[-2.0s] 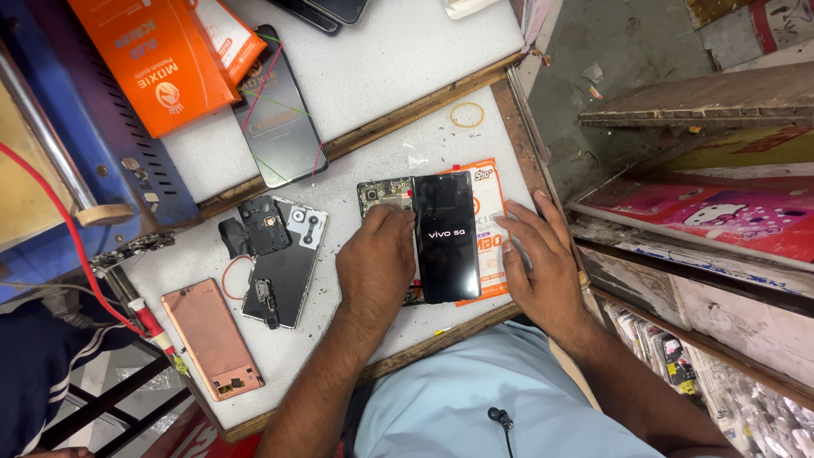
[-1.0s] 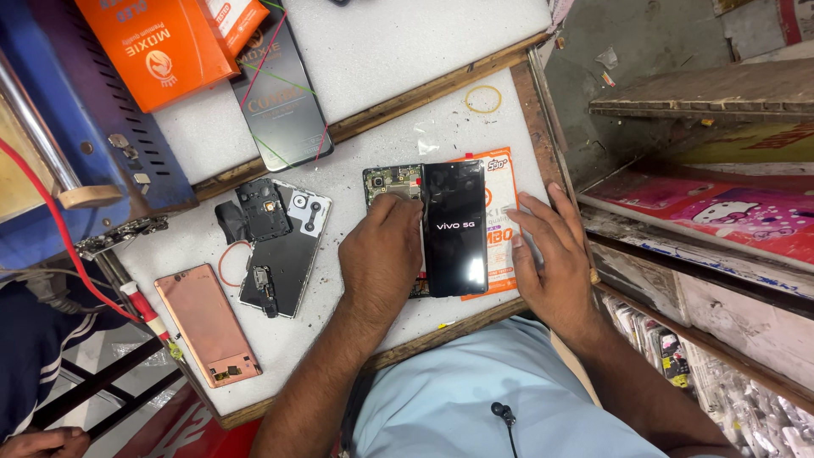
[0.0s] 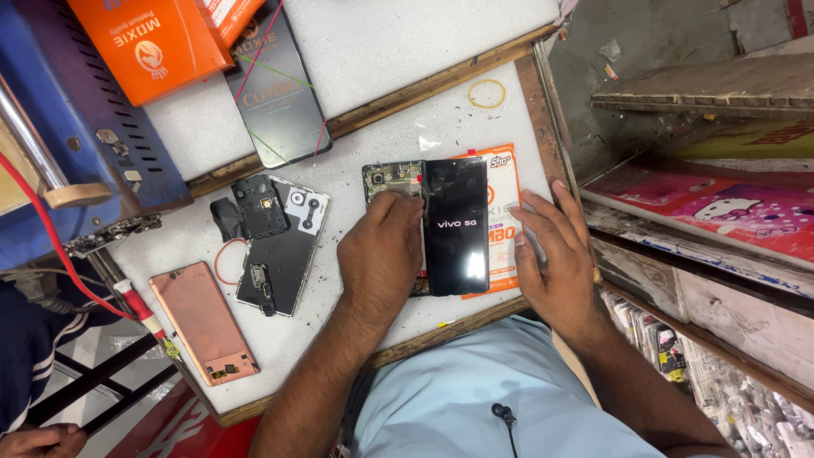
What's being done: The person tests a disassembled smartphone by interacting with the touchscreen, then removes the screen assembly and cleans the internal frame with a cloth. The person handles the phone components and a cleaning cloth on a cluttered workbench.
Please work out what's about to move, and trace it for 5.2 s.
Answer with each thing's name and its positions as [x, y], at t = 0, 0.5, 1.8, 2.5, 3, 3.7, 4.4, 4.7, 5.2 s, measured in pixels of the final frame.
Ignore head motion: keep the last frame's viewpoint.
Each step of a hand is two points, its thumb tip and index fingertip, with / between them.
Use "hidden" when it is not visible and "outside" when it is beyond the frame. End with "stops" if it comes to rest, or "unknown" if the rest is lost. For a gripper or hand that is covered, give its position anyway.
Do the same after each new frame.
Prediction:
left hand: [418, 216]/[417, 205] [421, 214]/[418, 204] [423, 210]/[418, 204] [422, 213]/[417, 205] [421, 212]/[417, 205] [418, 208]/[420, 204] [333, 316]/[323, 324] [345, 299]/[337, 279] [373, 265]/[354, 275]
right hand: [523, 237]/[516, 213] [524, 234]/[517, 211] [523, 235]/[517, 212] [522, 235]/[516, 212] [523, 237]/[517, 214] [525, 240]/[517, 215] [522, 253]/[511, 231] [436, 329]/[413, 293] [408, 338]/[388, 291]

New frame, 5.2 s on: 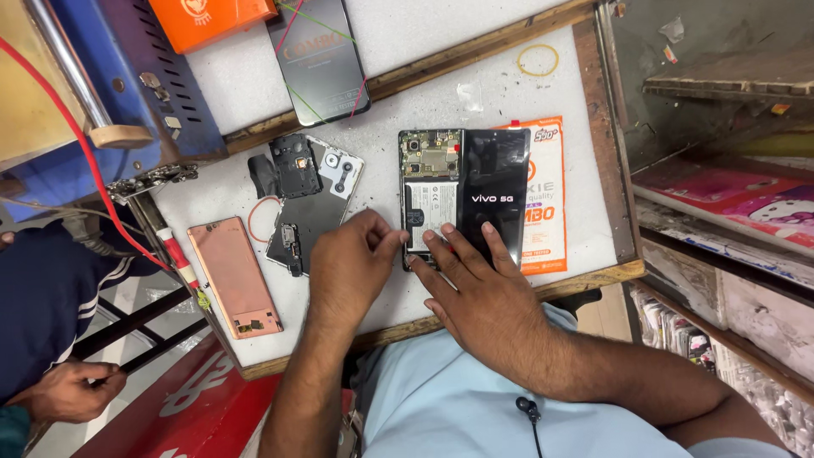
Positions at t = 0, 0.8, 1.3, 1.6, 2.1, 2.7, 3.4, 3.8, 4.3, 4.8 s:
black phone screen assembly: [493, 198] [493, 198] [493, 198] [493, 198] [493, 198] [493, 198] [489, 187] [479, 180] [473, 210] [544, 205]
left hand: [404, 232]/[384, 241] [401, 181]/[384, 203] [397, 180]/[384, 201] [399, 174]/[387, 195] [402, 177]/[400, 172] [456, 177]/[457, 169] [373, 246]/[367, 231] [380, 282]/[378, 270] [450, 290]/[448, 264] [508, 279]/[523, 250]
right hand: [434, 307]/[418, 259] [430, 311]/[419, 261] [431, 309]/[417, 258] [430, 310]/[416, 259] [430, 310]/[418, 260] [475, 279]/[462, 252] [453, 290]/[450, 262] [453, 288]/[448, 263] [489, 196]/[481, 155] [560, 162]/[562, 118]

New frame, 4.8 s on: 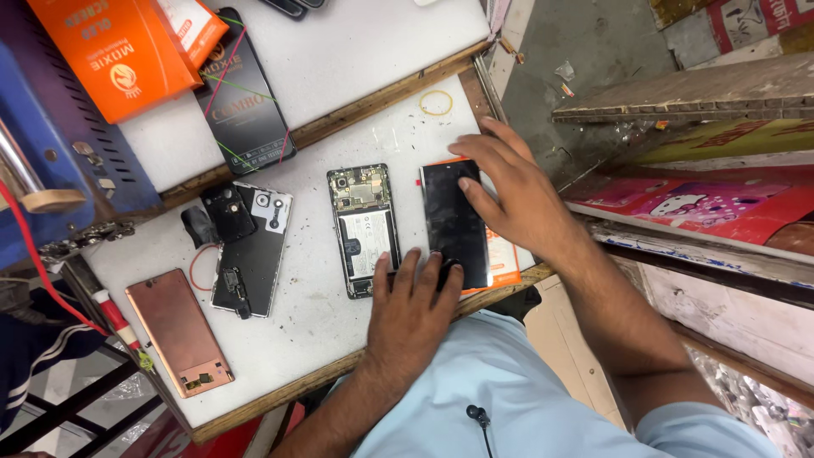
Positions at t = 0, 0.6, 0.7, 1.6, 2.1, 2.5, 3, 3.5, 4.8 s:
black phone screen assembly: [455, 224] [468, 225] [467, 228] outside outside outside outside outside hidden
orange and white screen packet: [501, 251] [496, 211] [495, 208] outside outside outside outside outside hidden
open smartphone frame with battery: [364, 232] [364, 232] [364, 232] [364, 232] [364, 232] [364, 232] [376, 223] [404, 284] [474, 255]
left hand: [446, 296]/[454, 268] [470, 299]/[473, 266] [471, 302]/[470, 267] [96, 14]/outside outside outside [406, 257]/[375, 216] [368, 321]/[402, 278] [383, 317]/[389, 305]
right hand: [466, 186]/[458, 150] [494, 242]/[517, 186] [487, 242]/[509, 178] [465, 195]/[475, 145] [464, 198]/[468, 153] [462, 196]/[458, 162] [464, 208]/[459, 171] [416, 302]/[376, 269] [432, 286]/[396, 256]

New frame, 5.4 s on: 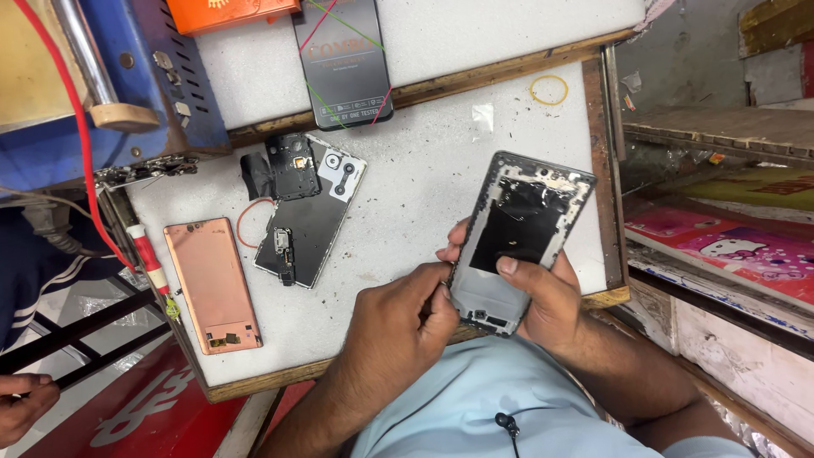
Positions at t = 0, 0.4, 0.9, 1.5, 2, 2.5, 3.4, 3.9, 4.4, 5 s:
open smartphone frame with battery: [519, 244] [503, 232] [494, 220] [493, 222] [491, 229] [494, 225] [504, 221] [521, 224] [532, 231] [483, 251]
left hand: [445, 292]/[448, 275] [438, 278]/[443, 265] [434, 273]/[444, 247] [434, 272]/[446, 255] [433, 275]/[440, 259] [429, 280]/[438, 254] [391, 302]/[393, 286] [430, 290]/[440, 276] [447, 280]/[439, 254] [399, 279]/[394, 246]
right hand: [505, 267]/[473, 225] [492, 251]/[461, 215] [486, 237]/[458, 202] [489, 242]/[465, 198] [485, 250]/[467, 192] [484, 248]/[463, 199] [502, 238]/[472, 202] [505, 249]/[477, 212] [501, 258]/[479, 213] [614, 280]/[550, 196]

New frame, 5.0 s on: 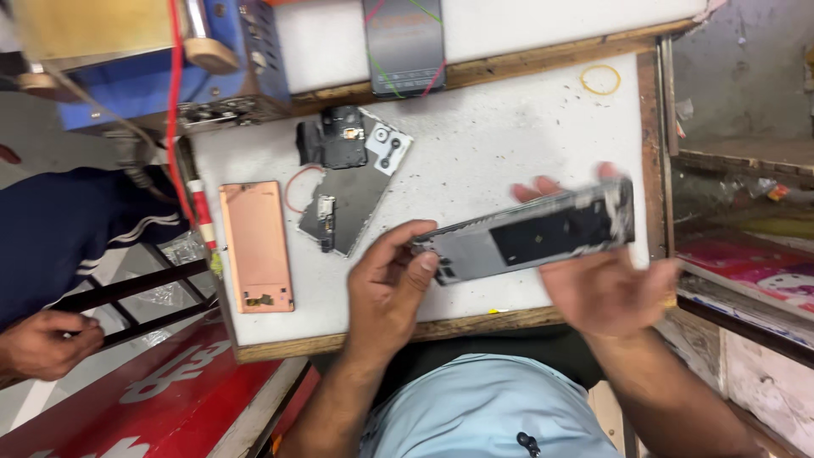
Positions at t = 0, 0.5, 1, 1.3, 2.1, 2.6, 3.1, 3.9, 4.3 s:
open smartphone frame with battery: [528, 234] [482, 237] [484, 226] [478, 222] [486, 220] stops
left hand: [439, 254]/[437, 223] [384, 185]/[364, 162] [264, 154]/[253, 155] [434, 222]/[436, 202] [471, 157]/[468, 144] [473, 159]/[471, 149] stops
right hand: [668, 267]/[603, 179] [494, 228]/[477, 211] [509, 222]/[498, 188] [513, 213]/[503, 183] [513, 212]/[498, 188] [509, 215]/[498, 188] stops

